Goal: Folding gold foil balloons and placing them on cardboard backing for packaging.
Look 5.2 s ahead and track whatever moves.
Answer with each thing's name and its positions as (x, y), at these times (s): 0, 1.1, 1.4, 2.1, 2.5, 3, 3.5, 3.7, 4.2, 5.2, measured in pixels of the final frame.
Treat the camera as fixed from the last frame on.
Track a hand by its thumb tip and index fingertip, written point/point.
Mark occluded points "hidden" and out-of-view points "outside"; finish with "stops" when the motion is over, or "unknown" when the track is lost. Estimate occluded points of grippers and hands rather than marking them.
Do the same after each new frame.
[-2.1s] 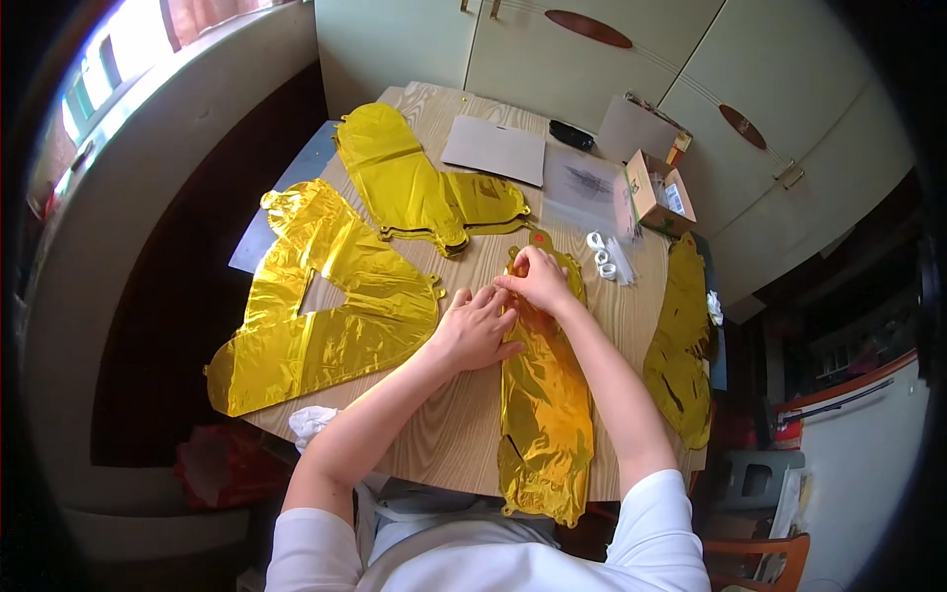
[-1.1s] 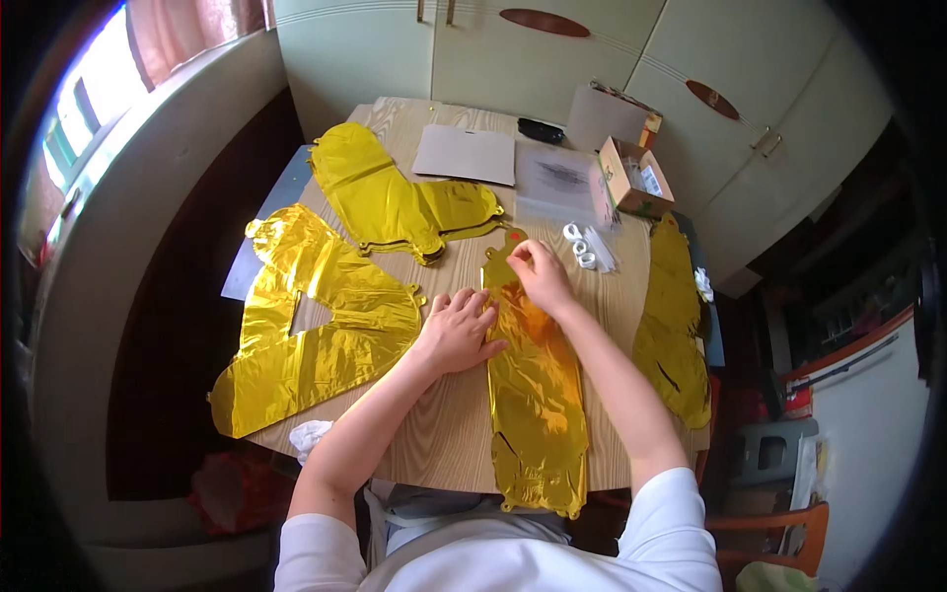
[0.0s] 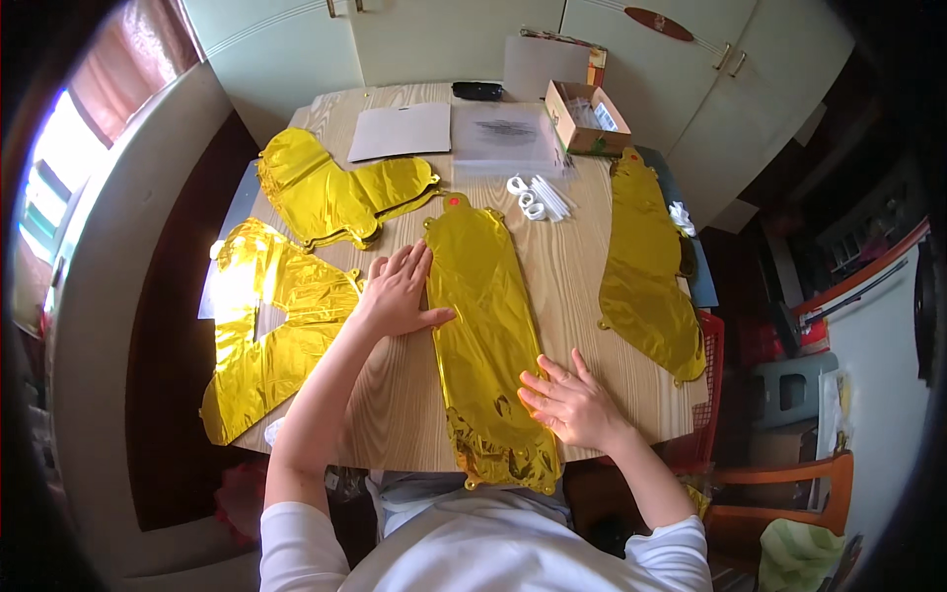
long gold foil balloon: (487, 333) (492, 334) (490, 333) (489, 333) (489, 331) (485, 327) (478, 316) (480, 316) (486, 323) (498, 383)
cardboard backing card printed FALL: (401, 130) (401, 130) (401, 130) (401, 130) (401, 130) (401, 130) (399, 128) (402, 127) (445, 109) (478, 301)
left hand: (449, 315)/(423, 249) (473, 375)/(470, 308) unknown
right hand: (537, 418)/(524, 395) (549, 478)/(544, 478) (554, 476)/(553, 474) (522, 434)/(510, 407) (502, 402)/(486, 383) (505, 403)/(488, 388) (501, 413)/(484, 393) (503, 412)/(486, 393) (503, 408)/(488, 390) (540, 312)/(545, 284)

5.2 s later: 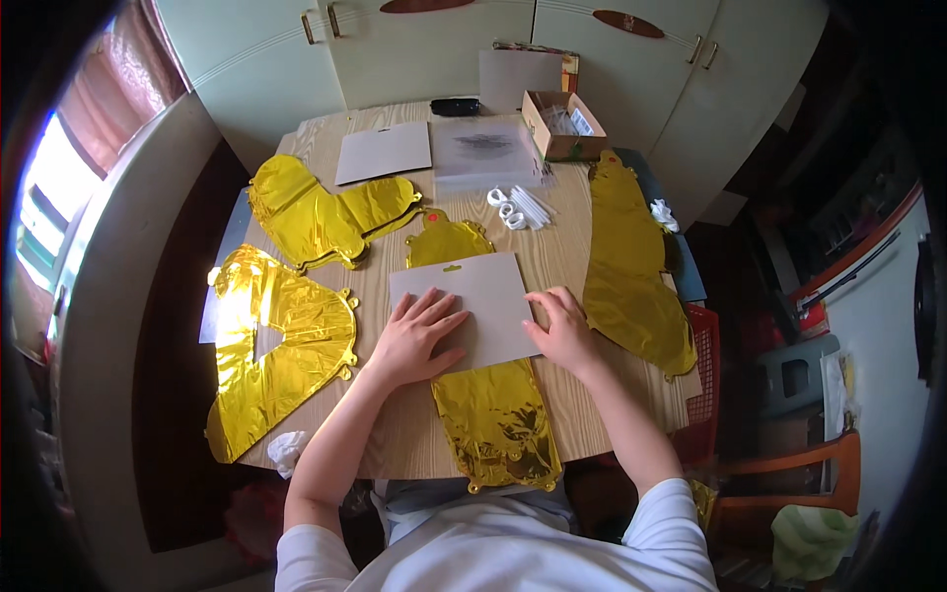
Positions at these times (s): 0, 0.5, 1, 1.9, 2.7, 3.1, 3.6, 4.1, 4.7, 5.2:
long gold foil balloon: (488, 388) (488, 388) (488, 388) (486, 393) (479, 457) (477, 461) (477, 461) (481, 462) (476, 404) (472, 376)
cardboard backing card printed FALL: (465, 312) (462, 315) (460, 317) (461, 322) (461, 406) (456, 413) (458, 408) (456, 410) (449, 406) (449, 406)
left hand: (456, 354)/(464, 312) (460, 357)/(472, 320) (462, 362)/(484, 344) (462, 362)/(485, 342) (461, 436)/(484, 416) (436, 475)/(444, 421) (430, 483)/(445, 426) (434, 465)/(444, 433) (437, 430)/(436, 415) (441, 420)/(428, 419)
right hand: (527, 319)/(530, 292) (507, 347)/(496, 336) unknown

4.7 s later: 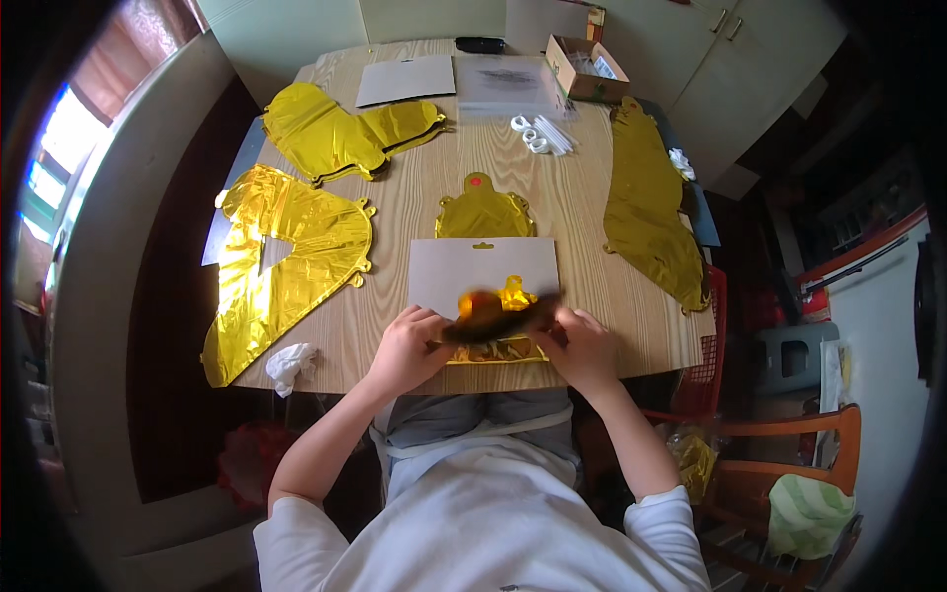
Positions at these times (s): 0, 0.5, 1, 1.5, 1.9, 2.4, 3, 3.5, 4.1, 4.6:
long gold foil balloon: (493, 318) (490, 289) (484, 289) (484, 286) (483, 288) (485, 283) (483, 284) (482, 299) stops
cardboard backing card printed FALL: (484, 278) (484, 278) (484, 278) (484, 278) (484, 278) (480, 292) (483, 295) (481, 319) stops
left hand: (450, 345)/(450, 328) (455, 334)/(440, 334) (440, 322)/(425, 315) (515, 425)/(502, 351) (500, 425)/(491, 351) (498, 427)/(493, 353) unknown
right hand: (535, 334)/(551, 319) (528, 319)/(547, 317) (525, 318)/(542, 313) (527, 318)/(544, 313) (530, 314)/(544, 295) (515, 393)/(511, 362) (530, 378)/(528, 352) (534, 392)/(534, 372) (527, 371)/(534, 356) (525, 322)/(543, 285)

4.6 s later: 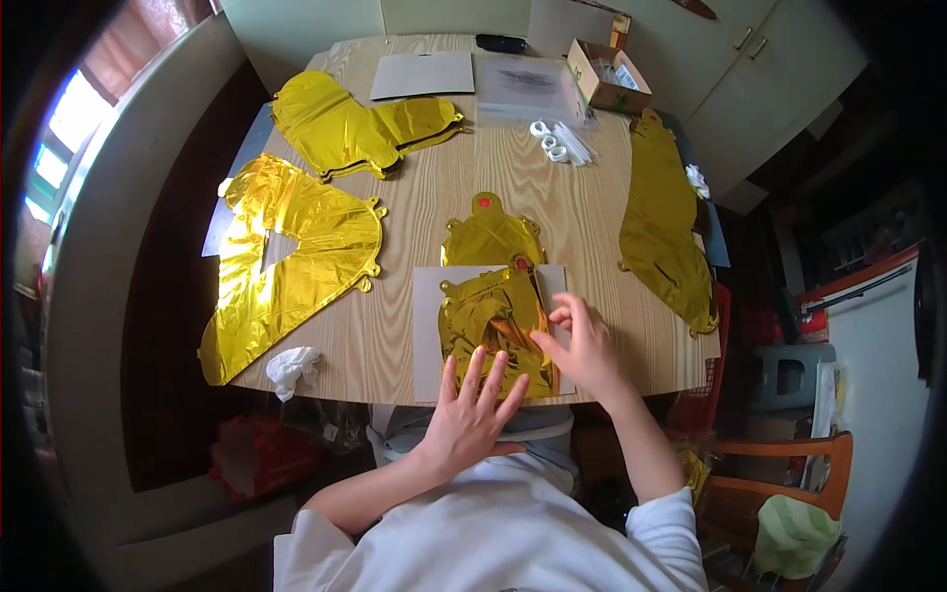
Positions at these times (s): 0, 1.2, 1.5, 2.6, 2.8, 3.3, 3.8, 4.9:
right hand: (534, 336)/(555, 300) (529, 306)/(544, 307) (527, 311)/(544, 287) (523, 295)/(538, 251) (528, 304)/(536, 257) (533, 291)/(545, 257) (541, 288)/(541, 260) (535, 396)/(560, 341)

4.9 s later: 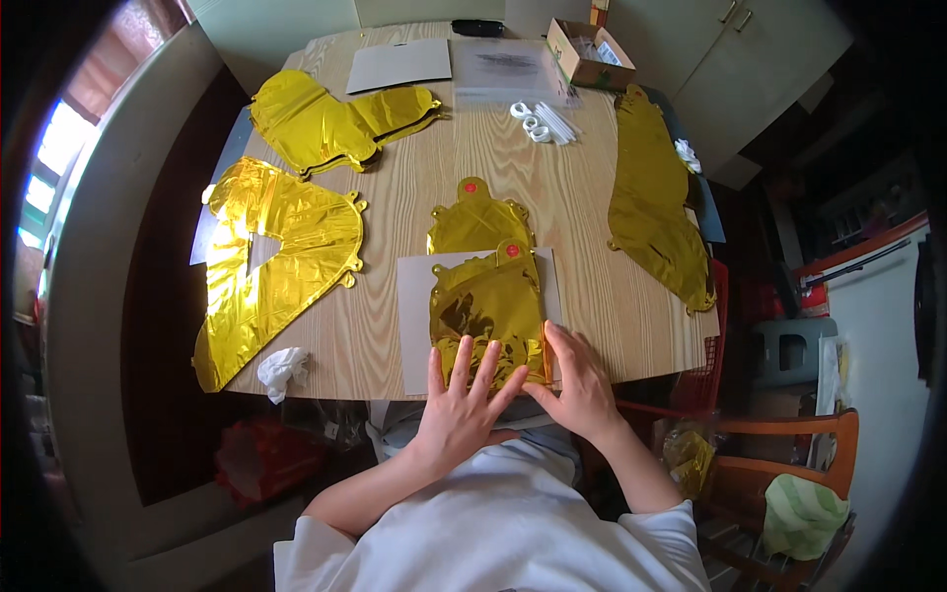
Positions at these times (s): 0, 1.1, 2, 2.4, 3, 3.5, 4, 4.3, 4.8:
cardboard backing card printed FALL: (479, 320) (478, 318) (621, 159) (584, 182) (562, 252) (566, 242) stops
left hand: (513, 437)/(525, 368) (494, 435)/(492, 360) (497, 433)/(498, 360) (493, 426)/(478, 349) (512, 432)/(511, 371) (511, 433)/(519, 370) stops
right hand: (529, 384)/(551, 326) (540, 334)/(545, 300) (700, 196)/(698, 200) (686, 268)/(691, 256) (629, 316)/(625, 304) (490, 265)/(491, 255) (439, 253)/(451, 253) stops

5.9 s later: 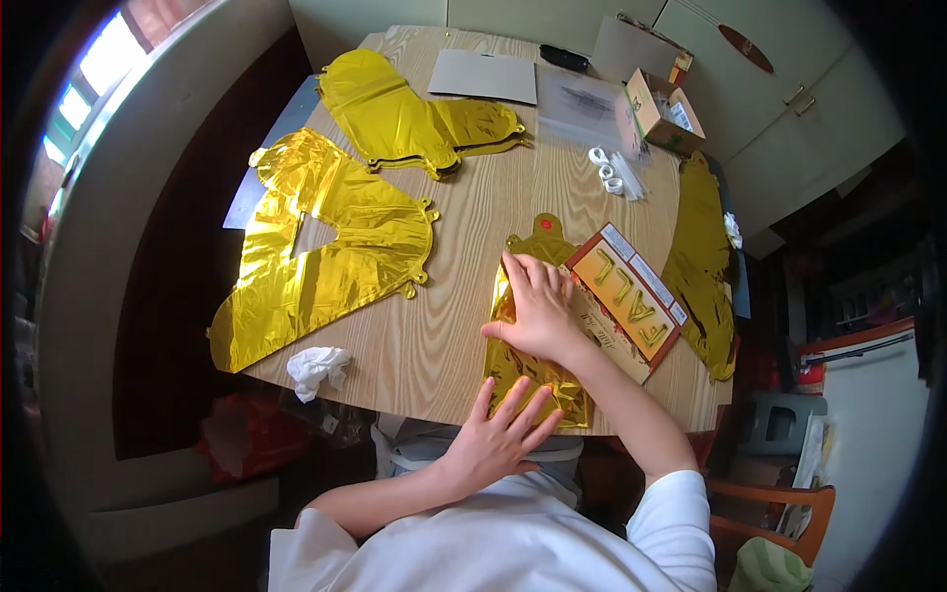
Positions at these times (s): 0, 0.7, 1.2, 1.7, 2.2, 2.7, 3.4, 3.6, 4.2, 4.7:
long gold foil balloon: (540, 333) (537, 324) (532, 323) (534, 325) (541, 303) (541, 303) (543, 290) stops
cardboard backing card printed FALL: (616, 300) (616, 300) (610, 304) (658, 255) (525, 431) (513, 416) (528, 392) stops
left hand: (533, 470)/(560, 413) (530, 469)/(557, 411) (527, 467)/(553, 410) (528, 464)/(551, 406) (469, 446)/(466, 399) (515, 463)/(535, 416) (536, 434)/(551, 388) (541, 429)/(561, 382) stops
right hand: (486, 331)/(509, 251) (494, 250)/(522, 195) (620, 301)/(647, 247) (689, 227)/(679, 223) (511, 380)/(503, 363) (566, 343)/(565, 329) (577, 339)/(575, 330) (577, 338)/(575, 331) (579, 290)/(595, 249) (568, 300)/(568, 283)

